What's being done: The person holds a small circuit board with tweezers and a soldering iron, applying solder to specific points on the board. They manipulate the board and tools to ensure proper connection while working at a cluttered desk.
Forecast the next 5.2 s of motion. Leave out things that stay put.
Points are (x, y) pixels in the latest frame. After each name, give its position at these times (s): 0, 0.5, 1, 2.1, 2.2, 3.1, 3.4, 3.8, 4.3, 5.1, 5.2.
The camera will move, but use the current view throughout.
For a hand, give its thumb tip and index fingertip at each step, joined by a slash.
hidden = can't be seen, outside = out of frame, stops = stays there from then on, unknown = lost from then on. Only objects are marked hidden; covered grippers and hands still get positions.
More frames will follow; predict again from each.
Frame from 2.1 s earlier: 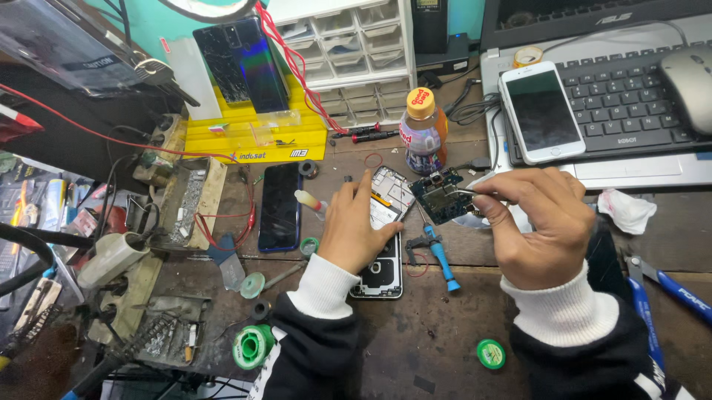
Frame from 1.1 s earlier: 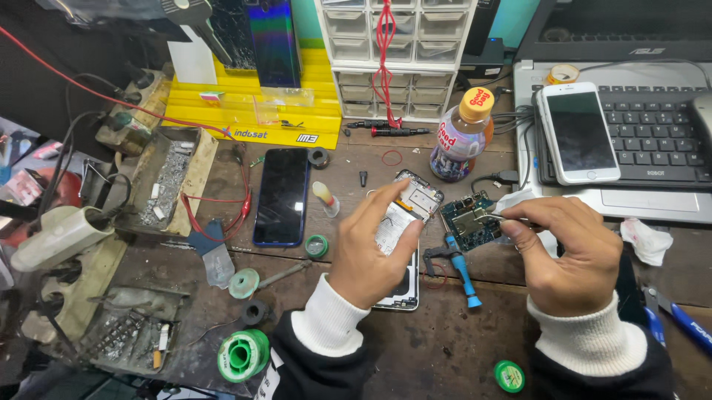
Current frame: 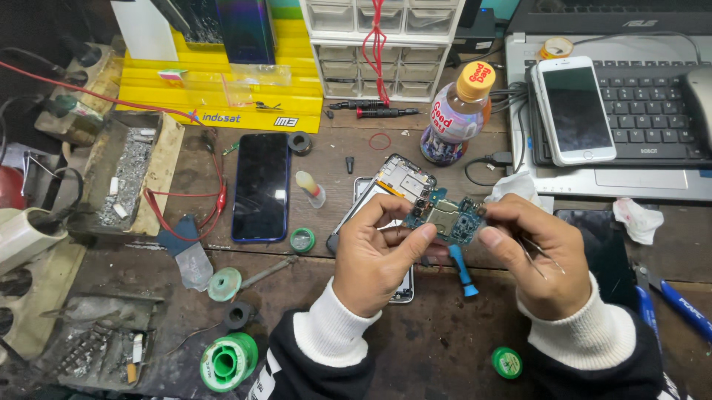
small blue-green circuit board: (447, 216) (462, 225) (467, 225) (472, 223) (474, 223) (448, 225) (456, 232) (456, 230) (462, 230) (449, 229) (447, 230)
metal tweezers: (532, 249) (554, 255) (556, 256) (590, 258) (592, 257) (553, 283) (545, 276) (540, 272) (534, 281) (548, 267) (546, 268)
left hand: (433, 232)/(412, 218) (444, 244)/(426, 229) (445, 246)/(429, 235) (447, 247)/(434, 192) (449, 249)/(437, 189) (429, 230)/(384, 157) (442, 242)/(404, 161) (440, 241)/(401, 160) (397, 202)/(421, 182) (422, 227)/(416, 174) (423, 227)/(416, 174)
right hand: (488, 233)/(483, 217) (494, 236)/(498, 240) (499, 234)/(501, 235) (518, 223)/(505, 236) (520, 222)/(506, 234) (509, 227)/(503, 194) (490, 229)/(493, 194) (481, 235)/(481, 206) (492, 228)/(498, 226) (488, 227)/(480, 207) (486, 229)/(479, 210)

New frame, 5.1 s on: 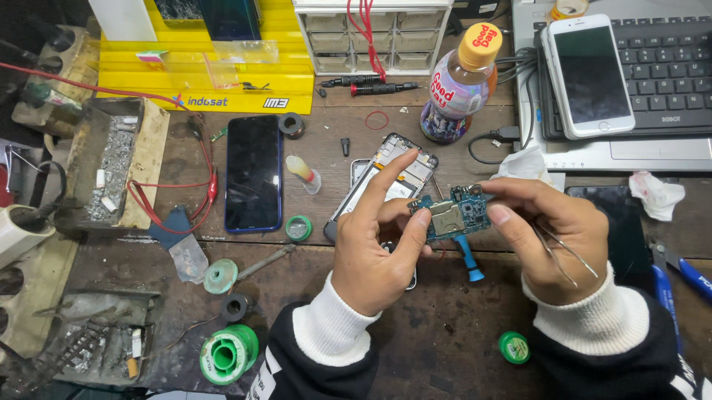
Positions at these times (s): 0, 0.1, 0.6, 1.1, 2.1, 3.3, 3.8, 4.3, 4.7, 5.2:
small blue-green circuit board: (453, 214) (451, 215) (449, 215) (449, 215) (451, 217) (467, 257) (470, 270) (471, 275) (471, 284) (470, 289)
metal tweezers: (562, 252) (559, 252) (554, 253) (555, 255) (561, 256) (617, 276) (616, 279) stops
left hand: (423, 214)/(415, 156) (424, 213)/(415, 155) (423, 211)/(412, 153) (423, 211)/(409, 155) (423, 212)/(410, 157) (454, 268)/(456, 212) (457, 288)/(458, 239) (460, 324)/(457, 245) (454, 353)/(467, 258) (449, 362)/(462, 260)
right hand: (495, 210)/(486, 188) (493, 212)/(486, 192) (490, 214)/(486, 195) (488, 215)/(485, 198) (494, 215)/(488, 200) (518, 262)/(506, 235) (524, 273)/(509, 234) (523, 272)/(503, 233) (521, 275)/(506, 239) (516, 275)/(502, 238)

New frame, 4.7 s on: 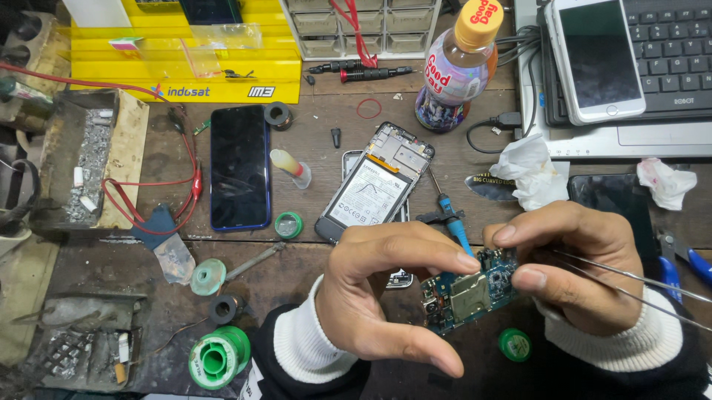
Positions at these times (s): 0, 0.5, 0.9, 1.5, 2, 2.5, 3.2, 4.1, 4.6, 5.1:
small blue-green circuit board: (471, 291) (469, 295) (471, 310) (473, 312) (475, 314) (481, 310) stops
left hand: (452, 371)/(465, 266) (446, 382)/(460, 267) (449, 398)/(469, 284) (451, 399)/(465, 286) (458, 397)/(468, 299) (479, 385)/(480, 242) (486, 374)/(485, 269) (485, 393)/(469, 256) stops
right hand: (525, 278)/(508, 238) (519, 277)/(503, 236) (516, 273)/(501, 237) (519, 275)/(497, 234) (518, 272)/(499, 229) (533, 270)/(504, 227) (538, 274)/(503, 228) (512, 263)/(500, 225) (519, 264)/(501, 225) (526, 269)/(503, 226)

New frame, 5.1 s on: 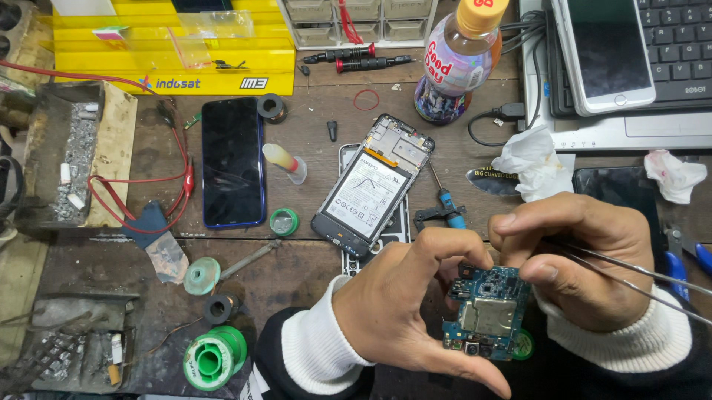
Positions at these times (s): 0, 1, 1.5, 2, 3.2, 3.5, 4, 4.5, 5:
small blue-green circuit board: (486, 312) (482, 318) (490, 298) (455, 271) (465, 255) stops
metal tweezers: (631, 274) (629, 277) (630, 271) (597, 286) (611, 275) (611, 275) (608, 274) (613, 280) (605, 291)
left hand: (490, 393)/(476, 257) (484, 399)/(472, 255) (501, 359)/(477, 254) (492, 303)/(450, 210) (479, 278)/(454, 206) (482, 277)/(454, 209) (481, 279)/(458, 218) (466, 259)/(460, 237) (454, 254)/(456, 243)
right hand: (532, 268)/(507, 222) (517, 263)/(502, 223) (551, 260)/(508, 216) (483, 255)/(473, 224) (500, 237)/(494, 220) (498, 236)/(492, 219) (498, 234)/(492, 218) (499, 237)/(492, 218) (491, 244)/(490, 224)

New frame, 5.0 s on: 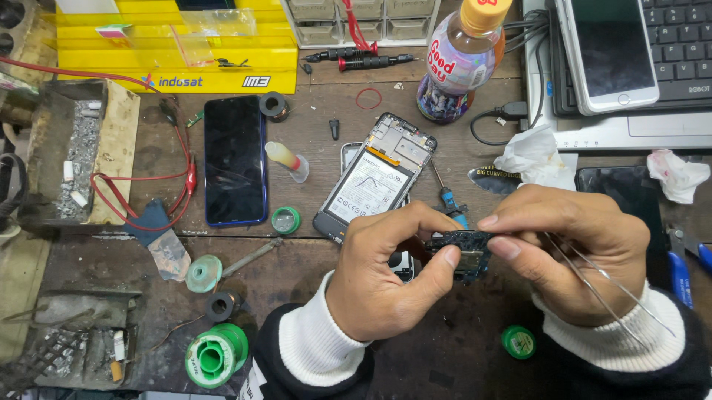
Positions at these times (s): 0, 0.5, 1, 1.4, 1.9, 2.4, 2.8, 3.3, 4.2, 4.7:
small blue-green circuit board: (462, 254) (462, 255) (470, 251) (466, 252) (470, 252) (456, 233) (443, 229) (445, 238) (447, 248) (443, 245)
metal tweezers: (605, 289) (600, 293) (609, 293) (624, 299) (629, 300) (609, 279) (585, 277) (596, 276) (605, 267) (602, 266)
left hand: (454, 252)/(456, 240) (456, 257)/(460, 239) (465, 267)/(468, 240) (461, 262)/(471, 245) (465, 260)/(473, 249) (451, 241)/(448, 208) (448, 228)/(422, 179) (447, 233)/(430, 179) (443, 232)/(438, 187) (429, 224)/(438, 188)
right hand: (491, 242)/(490, 222) (493, 238)/(490, 218) (506, 232)/(507, 214) (516, 249)/(509, 236) (518, 252)/(511, 239) (498, 229)/(498, 207) (492, 244)/(485, 170) (489, 253)/(474, 198) (497, 266)/(499, 238) (493, 271)/(500, 235)

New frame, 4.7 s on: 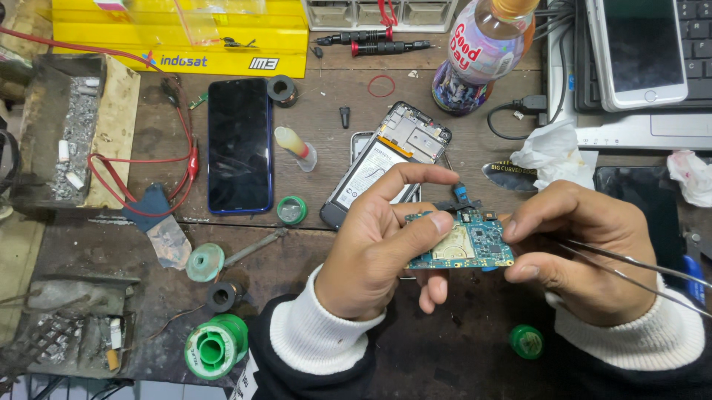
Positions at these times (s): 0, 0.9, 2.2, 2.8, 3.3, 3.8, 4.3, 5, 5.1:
small blue-green circuit board: (461, 241) (460, 242) (464, 239) (472, 224) (478, 207) (486, 200) (487, 196) (479, 193) (477, 195)
left hand: (450, 219)/(457, 181) (442, 220)/(457, 179) (442, 213)/(460, 173) (431, 215)/(458, 164) (440, 219)/(460, 174) (454, 236)/(462, 188) (453, 229)/(461, 203) (449, 219)/(452, 205) (456, 219)/(451, 217)
right hand: (511, 270)/(519, 233) (510, 273)/(516, 240) (516, 267)/(520, 234) (521, 250)/(535, 219) (522, 232)/(540, 205) (530, 221)/(551, 195) (527, 221)/(555, 207) (519, 229)/(557, 214) (517, 230)/(556, 215)

